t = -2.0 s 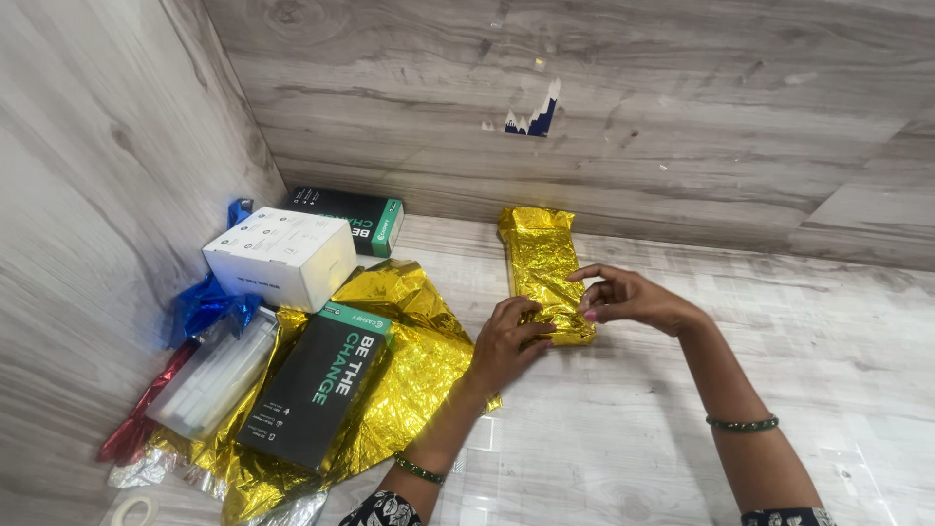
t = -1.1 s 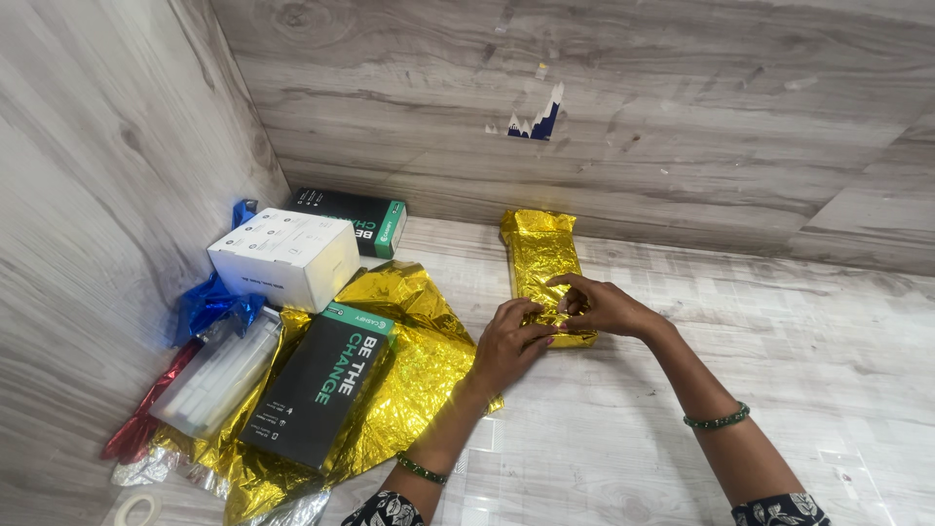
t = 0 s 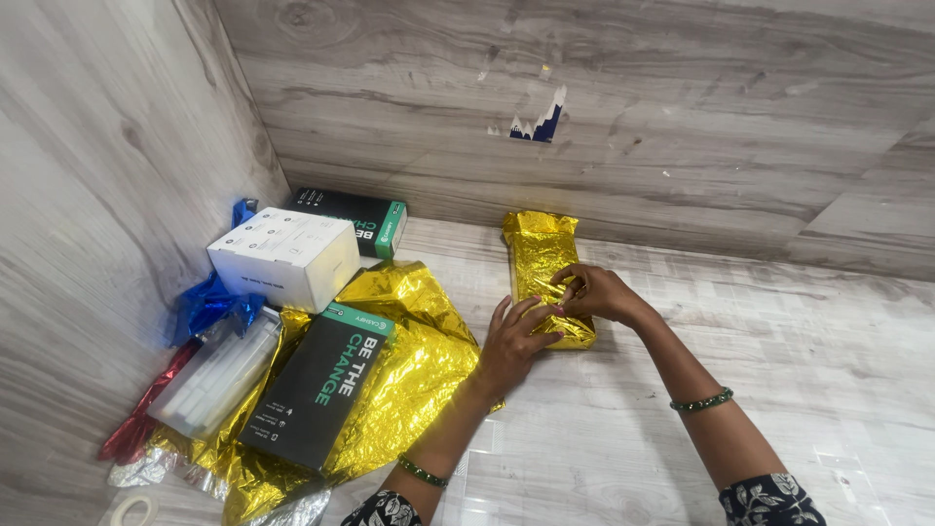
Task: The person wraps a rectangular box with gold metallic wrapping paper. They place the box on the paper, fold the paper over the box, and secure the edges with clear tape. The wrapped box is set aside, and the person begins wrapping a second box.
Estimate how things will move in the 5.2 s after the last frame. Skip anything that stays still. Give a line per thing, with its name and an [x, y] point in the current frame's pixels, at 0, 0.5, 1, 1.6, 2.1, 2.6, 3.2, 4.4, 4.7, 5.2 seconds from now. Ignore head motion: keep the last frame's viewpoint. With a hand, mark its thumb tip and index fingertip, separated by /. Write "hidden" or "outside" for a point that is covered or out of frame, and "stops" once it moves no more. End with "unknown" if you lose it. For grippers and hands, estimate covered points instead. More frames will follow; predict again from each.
box wrapped in gold foil: [549, 281] [547, 283] [546, 283] [546, 284] [545, 281] [549, 284] [568, 251] [558, 291] [561, 286] [544, 294]
left hand: [545, 345]/[560, 336] [545, 345]/[558, 334] [544, 344]/[559, 336] [548, 345]/[555, 316] [548, 342]/[554, 307] [539, 318]/[510, 287] [558, 306]/[527, 262] [515, 308]/[536, 284] [514, 317]/[509, 291] [527, 345]/[494, 304]
right hand: [559, 314]/[559, 282] [566, 274]/[581, 264] [573, 294]/[584, 285] [563, 347]/[569, 324] [557, 349]/[568, 323] [569, 310]/[591, 298] [567, 326]/[596, 293] [574, 329]/[600, 294] [575, 329]/[600, 299] [552, 356]/[572, 311]

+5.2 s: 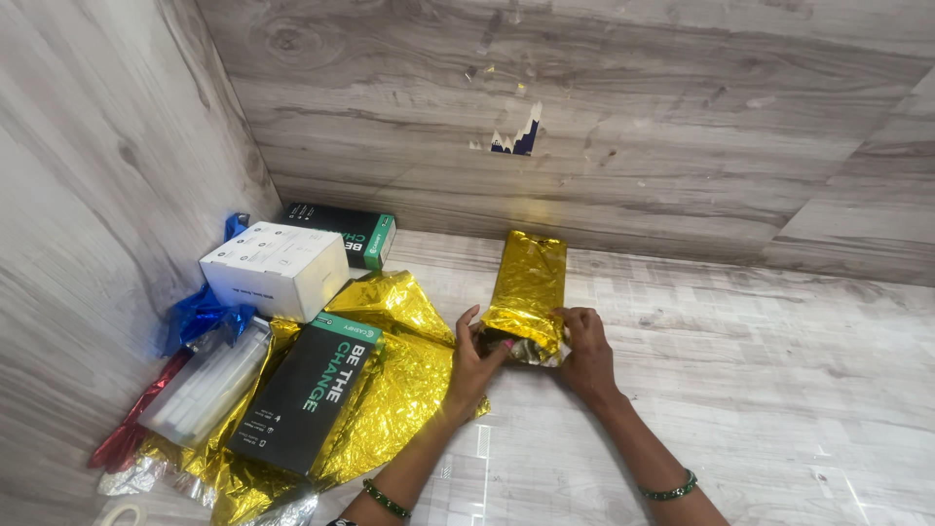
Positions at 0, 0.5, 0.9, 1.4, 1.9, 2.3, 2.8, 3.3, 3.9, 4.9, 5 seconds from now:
left hand: [512, 343]/[480, 305] [487, 338]/[480, 321] [488, 358]/[483, 354] [494, 346]/[481, 330] [499, 349]/[488, 332] [476, 340]/[479, 324] [492, 338]/[486, 318] [507, 347]/[485, 329] [498, 342]/[487, 324] [536, 344]/[549, 332] [539, 349]/[554, 336]
right hand: [537, 354]/[555, 310] [531, 323]/[532, 310] [516, 343]/[522, 313] [514, 356]/[507, 346] [517, 353]/[504, 339] [525, 357]/[515, 348] [522, 359]/[511, 355] [508, 349]/[509, 342] [515, 347]/[516, 344] [569, 342]/[589, 313] [574, 342]/[591, 317]

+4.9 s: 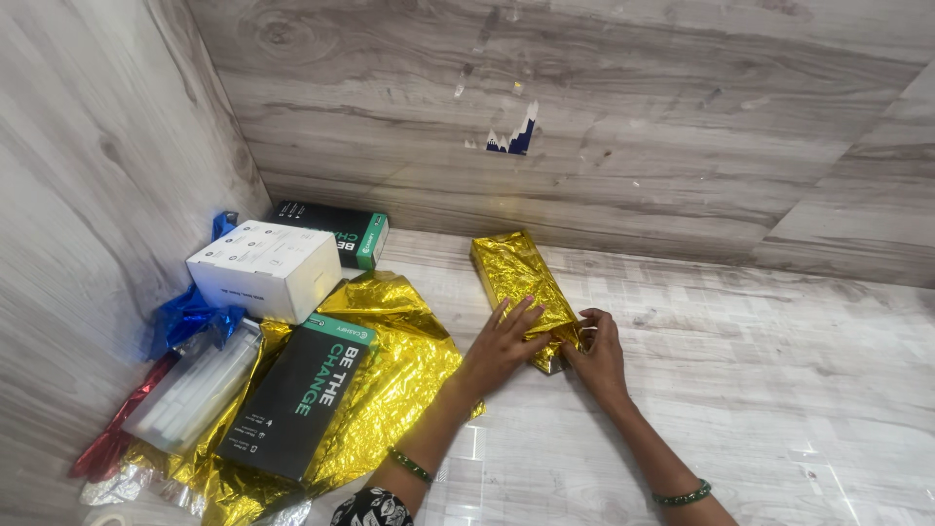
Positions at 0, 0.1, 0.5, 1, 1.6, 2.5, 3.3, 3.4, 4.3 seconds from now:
left hand: [529, 346]/[543, 334] [533, 351]/[548, 338] [528, 347]/[555, 323] [512, 340]/[547, 314] [528, 350]/[544, 341] [515, 341]/[533, 327] [509, 341]/[531, 319] [508, 340]/[530, 319] [525, 347]/[548, 335]
right hand: [563, 344]/[583, 315] [568, 344]/[585, 318] [593, 344]/[593, 316] [581, 355]/[585, 319] [577, 359]/[582, 327] [572, 356]/[582, 340] [562, 353]/[572, 326] [560, 355]/[565, 330] [571, 343]/[589, 333]

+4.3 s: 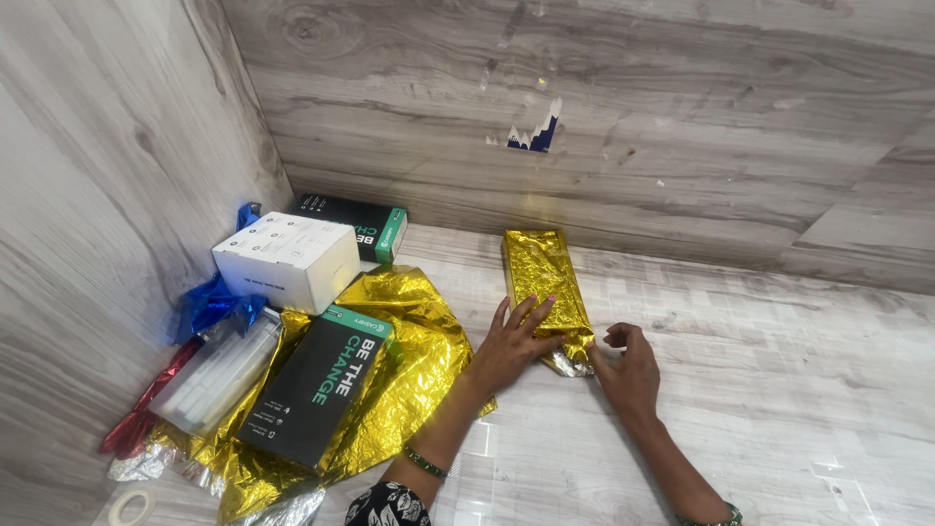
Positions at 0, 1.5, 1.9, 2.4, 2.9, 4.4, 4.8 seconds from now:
left hand: [542, 346]/[565, 336] [535, 338]/[538, 334] [545, 349]/[538, 334] [548, 340]/[542, 333] [550, 333]/[540, 320] [542, 317]/[529, 305] [547, 317]/[536, 308]
right hand: [588, 345]/[608, 335] [551, 377]/[552, 351] [563, 348]/[562, 332] [567, 347]/[579, 313] [569, 328]/[565, 313] [549, 322]/[574, 274] [546, 320]/[565, 273]

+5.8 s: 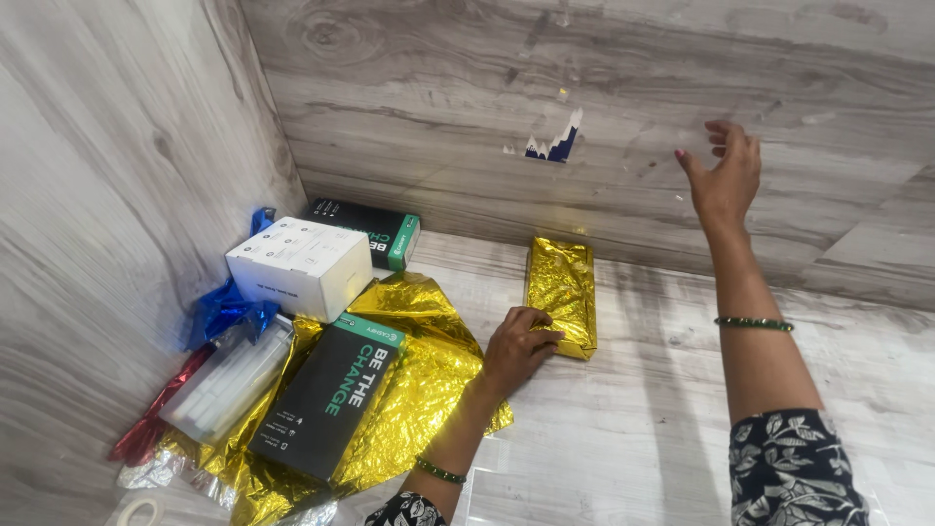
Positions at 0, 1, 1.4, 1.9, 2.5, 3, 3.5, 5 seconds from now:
strip of clear tape: hidden [672, 177] [582, 297] [559, 307] [558, 302] [559, 304] [563, 308] hidden
left hand: [554, 350]/[559, 336] [556, 344]/[560, 334] [555, 342]/[556, 331] [556, 343]/[555, 331] [555, 343]/[555, 331] [556, 342]/[555, 332] [557, 343]/[554, 332] [558, 335]/[540, 313]
right hand: [675, 156]/[709, 129] [669, 194]/[676, 162] [587, 319]/[578, 278] [565, 334]/[559, 291] [564, 320]/[557, 288] [565, 324]/[560, 292] [565, 326]/[574, 300] [574, 295]/[583, 277]

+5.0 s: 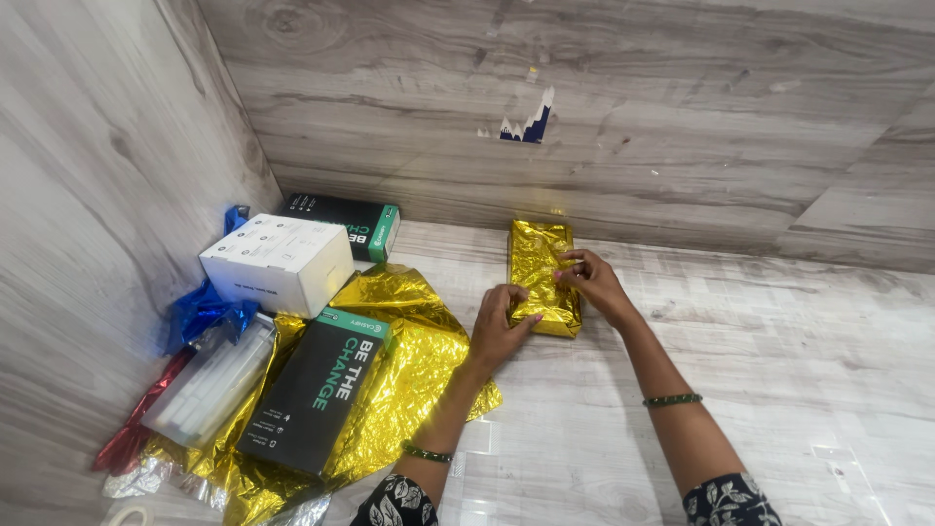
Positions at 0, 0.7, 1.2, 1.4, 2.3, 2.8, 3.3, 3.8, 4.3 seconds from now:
box wrapped in gold foil: [544, 278] [545, 268] [559, 251] [552, 244] [547, 283] [557, 275] [572, 263] [589, 254] [590, 256]
left hand: [542, 316]/[523, 296] [540, 313]/[494, 258] [534, 307]/[506, 262] [505, 286]/[493, 261] [506, 288]/[488, 275] [524, 310]/[481, 268] [539, 316]/[498, 265] [554, 317]/[526, 261] [555, 316]/[527, 261]
right hand: [556, 276]/[565, 257] [589, 276]/[584, 256] [578, 278]/[601, 230] [577, 287]/[581, 238] [616, 298]/[617, 290] [615, 298]/[624, 277] [593, 305]/[592, 276] [600, 300]/[610, 264] [590, 299]/[609, 263]

